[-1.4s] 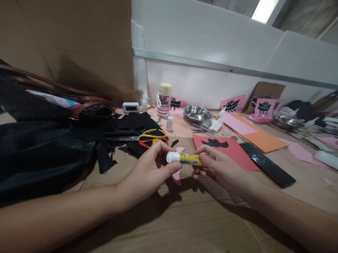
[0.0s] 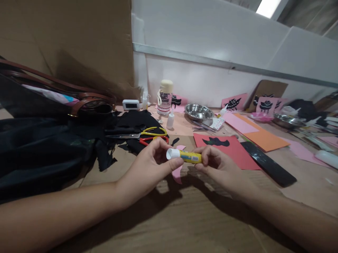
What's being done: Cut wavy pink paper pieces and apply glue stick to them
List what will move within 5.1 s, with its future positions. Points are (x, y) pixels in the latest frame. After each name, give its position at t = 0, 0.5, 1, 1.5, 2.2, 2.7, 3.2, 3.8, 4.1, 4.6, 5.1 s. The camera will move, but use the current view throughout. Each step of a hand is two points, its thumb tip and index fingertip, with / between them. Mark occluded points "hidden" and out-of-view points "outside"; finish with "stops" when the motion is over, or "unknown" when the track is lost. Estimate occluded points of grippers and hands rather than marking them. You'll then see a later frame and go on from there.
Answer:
yellow glue stick: (184, 156) (187, 157) (193, 155) (189, 156) (193, 162) (188, 160) (191, 159) (190, 162) (187, 160) (194, 147) (190, 154)
yellow glue stick cap: (156, 138) (156, 138) (156, 138) (156, 138) (156, 138) (156, 138) (156, 138) (156, 138) (156, 138) (156, 138) (162, 144)
left hand: (185, 158)/(171, 155) (188, 164)/(173, 157) (179, 150)/(184, 156) (171, 150)/(176, 157) (182, 165)/(180, 160) (182, 165)/(179, 160) (185, 163)/(176, 156) (183, 166)/(178, 161) (185, 167)/(178, 160) (152, 148)/(153, 142) (165, 149)/(166, 144)
right hand: (195, 162)/(206, 164) (194, 161)/(198, 155) (203, 155)/(192, 151) (200, 153)/(189, 154) (208, 158)/(208, 173) (200, 153)/(193, 167) (202, 167)/(196, 157) (201, 152)/(187, 165) (199, 155)/(185, 158) (201, 146)/(200, 155) (194, 152)/(191, 153)

